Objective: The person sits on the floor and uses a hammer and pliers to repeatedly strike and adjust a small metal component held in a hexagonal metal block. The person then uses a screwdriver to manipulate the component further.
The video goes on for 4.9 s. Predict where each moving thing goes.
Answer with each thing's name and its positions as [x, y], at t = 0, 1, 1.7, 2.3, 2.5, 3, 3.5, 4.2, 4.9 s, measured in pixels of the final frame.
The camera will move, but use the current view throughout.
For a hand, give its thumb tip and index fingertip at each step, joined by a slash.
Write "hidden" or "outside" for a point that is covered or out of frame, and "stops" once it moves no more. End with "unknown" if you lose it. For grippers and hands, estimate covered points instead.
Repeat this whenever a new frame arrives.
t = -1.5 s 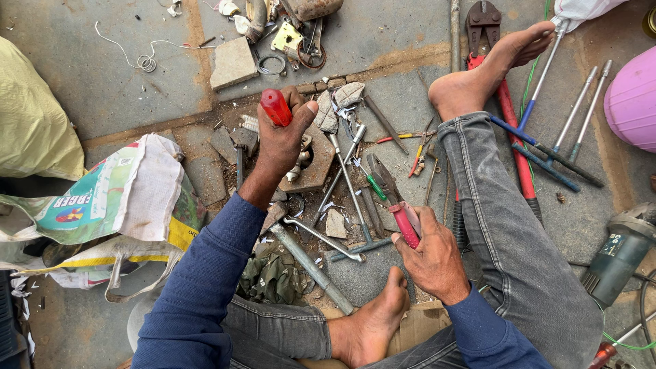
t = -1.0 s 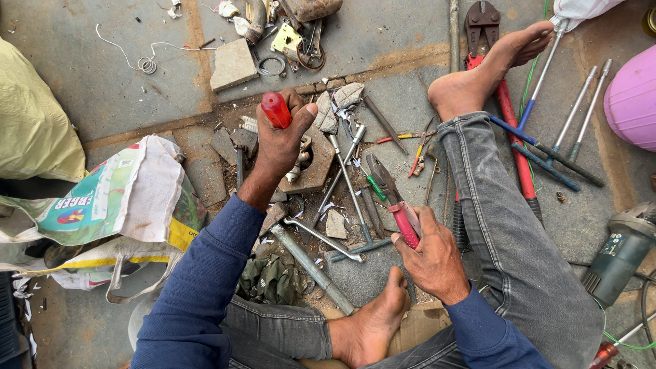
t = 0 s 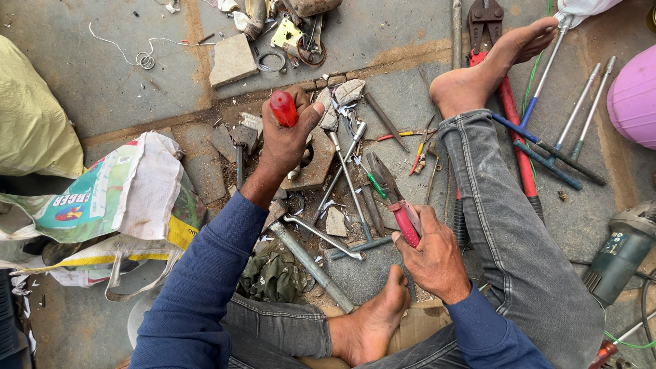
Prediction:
red-handled screwdriver: [285, 111] [291, 123] [302, 131] [335, 166] [323, 159] [306, 147] [312, 163] [240, 198] [278, 200]
pink-handled pliers: [396, 204] [396, 203] [398, 204] [392, 212] [378, 207] [543, 283] [428, 193] [370, 218] [346, 213]
small metal valve component: [301, 161] [301, 161] [301, 161] [301, 161] [301, 161] [301, 161] [301, 161] [239, 160] [275, 159]
left hand: [322, 105]/[296, 123] [326, 115]/[297, 129] [331, 118]/[313, 140] [350, 155]/[335, 163] [338, 149]/[320, 160] [320, 138]/[301, 148] [320, 155]/[305, 161] [239, 201]/[225, 173] [280, 201]/[268, 183]
right hand: [394, 234]/[408, 209] [393, 233]/[408, 208] [393, 234]/[409, 209] [376, 227]/[401, 215] [363, 225]/[386, 211] [463, 228]/[509, 219] [394, 222]/[416, 208] [355, 253]/[367, 239] [334, 244]/[351, 224]

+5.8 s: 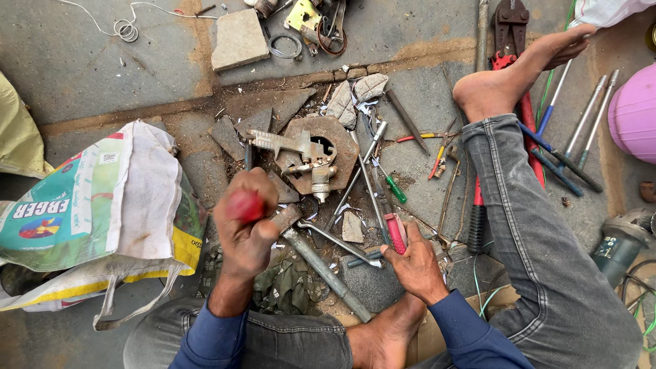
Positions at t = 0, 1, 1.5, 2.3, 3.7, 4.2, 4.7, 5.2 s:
red-handled screwdriver: [247, 205] [308, 172] [344, 157] [337, 114] [351, 110] [355, 116] [357, 118] [358, 128]
pink-handled pliers: [392, 220] [388, 227] [387, 227] [386, 229] stops
left hand: [280, 226]/[269, 210] [362, 162]/[328, 174] [379, 172]/[343, 155] [326, 143]/[349, 130] [349, 135]/[365, 128] [351, 141]/[365, 133] [353, 144]/[368, 133] [355, 153]/[366, 143]
right hand: [383, 247]/[396, 226] [389, 255]/[403, 234] [388, 255]/[402, 233] [388, 258]/[401, 236] [386, 259]/[402, 241] stops

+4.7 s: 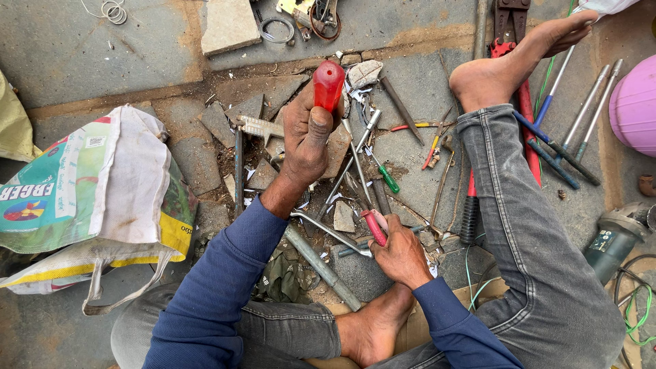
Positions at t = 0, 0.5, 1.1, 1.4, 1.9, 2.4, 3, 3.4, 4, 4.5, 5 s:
red-handled screwdriver: [327, 92] [327, 102] [328, 103] [328, 103] [334, 114] [375, 141] [407, 156] [377, 172] [382, 292] [267, 197] [289, 187]
pink-handled pliers: [370, 215] [370, 217] [370, 217] [370, 217] [372, 217] [510, 220] outside [562, 210] [426, 237] [401, 236] [397, 235]
small metal valve component: [266, 129] [266, 129] [266, 129] [266, 129] [266, 129] [266, 129] [266, 129] [266, 129] [266, 129] [271, 172] [290, 155]
left hand: [321, 116]/[342, 109] [321, 125]/[340, 119] [321, 125]/[338, 121] [322, 126]/[339, 122] [326, 135]/[343, 130] [404, 148]/[391, 143] [413, 162]/[410, 150] [381, 176]/[376, 170] [380, 276]/[382, 268] [279, 217]/[268, 171] [312, 200]/[287, 171]
right hand: [370, 243]/[386, 225] [370, 244]/[385, 226] [370, 244]/[384, 226] [370, 243]/[384, 225] [371, 245]/[385, 224] [454, 220]/[486, 216] [553, 235]/[610, 219] [484, 244]/[512, 231] [408, 263]/[406, 256] [382, 273]/[391, 258] [379, 272]/[388, 256]

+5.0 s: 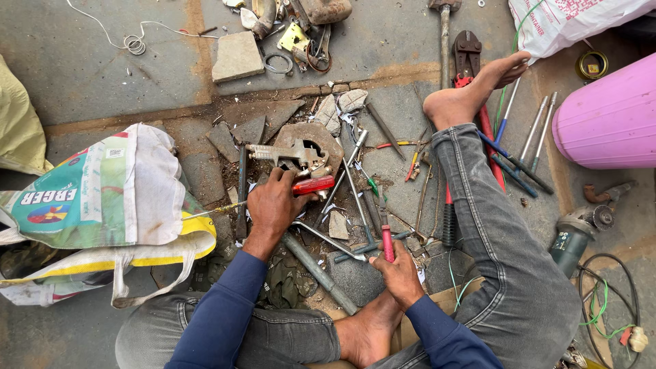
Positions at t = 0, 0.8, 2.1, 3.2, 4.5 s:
red-handled screwdriver: [295, 189] [354, 107] [345, 108] [365, 136] [269, 192]
pink-handled pliers: [385, 230] [388, 227] [388, 225] [403, 161] [328, 285]
small metal valve component: [299, 159] [335, 174] [335, 174] [335, 174] [281, 173]
left hand: [315, 199]/[293, 175] [392, 113]/[360, 131] [381, 122]/[350, 127] [379, 156]/[367, 150] [275, 198]/[268, 191]
right hand: [371, 261]/[379, 248] [375, 261]/[382, 247] [376, 259]/[381, 245] [448, 197]/[476, 157] [341, 305]/[356, 277]

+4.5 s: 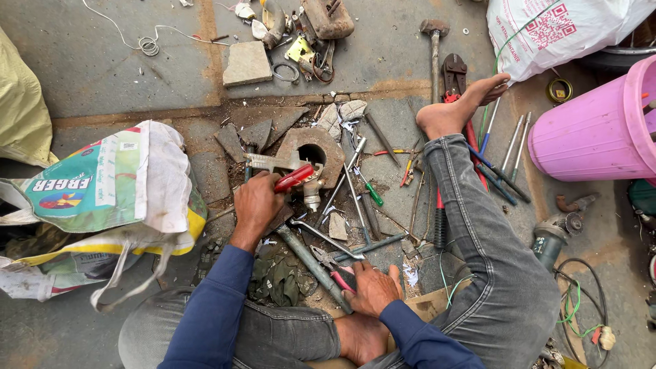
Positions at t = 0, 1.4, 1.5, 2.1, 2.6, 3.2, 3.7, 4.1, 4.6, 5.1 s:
red-handled screwdriver: [281, 184] [216, 187] stops
small metal valve component: [294, 167] [290, 191] [292, 194] [298, 183] [301, 189] [323, 219] [326, 220] [327, 220] [326, 233] [325, 223]
left hand: [288, 190]/[280, 183] [278, 188]/[259, 167] [288, 195]/[276, 181] [284, 188]/[291, 185] [291, 197]/[296, 196] [311, 222]/[304, 213] [310, 224]/[301, 218] [311, 228]/[301, 219] [303, 237]/[309, 230] [304, 226]/[298, 217]
right hand: [345, 294]/[358, 268] [296, 207]/[295, 219] [300, 211]/[297, 220] [310, 205]/[320, 203] [312, 196]/[320, 177] [331, 221]/[335, 207] [329, 235]/[334, 209] [326, 234]/[332, 209] [327, 240]/[337, 217] [326, 230]/[341, 209]

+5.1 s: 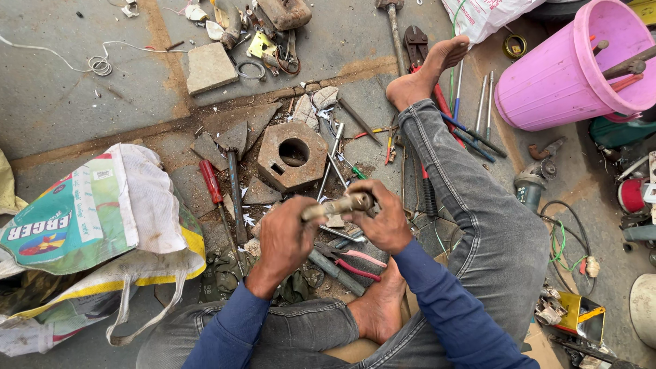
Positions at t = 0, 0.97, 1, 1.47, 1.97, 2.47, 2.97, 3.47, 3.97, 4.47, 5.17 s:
pink-handled pliers: [346, 259] [345, 257] [345, 257] [344, 256] [346, 258] [356, 230] [339, 117] [313, 153] [321, 140] [304, 149] [306, 151]
small metal valve component: [339, 206] [281, 161] [280, 161] [281, 158] [283, 151] [285, 140] [282, 146] [281, 144] [281, 147] stops
left hand: [320, 213]/[312, 206] [274, 193]/[265, 184] [273, 193]/[267, 185] [277, 193]/[274, 192] [277, 183]/[269, 180] [279, 173]/[272, 175] [279, 179]/[271, 183] [279, 180]/[274, 185] [279, 181]/[274, 187] [277, 181]/[269, 185] [275, 179]/[267, 182]
right hand: [341, 213]/[352, 190] [343, 280]/[347, 262] [344, 279]/[346, 262] [340, 274]/[345, 261] [447, 55]/[465, 64] [420, 104]/[432, 94] [344, 148]/[348, 126] [336, 175]/[337, 150] [318, 166]/[324, 154] [312, 148]/[326, 150] [318, 161]/[331, 160]

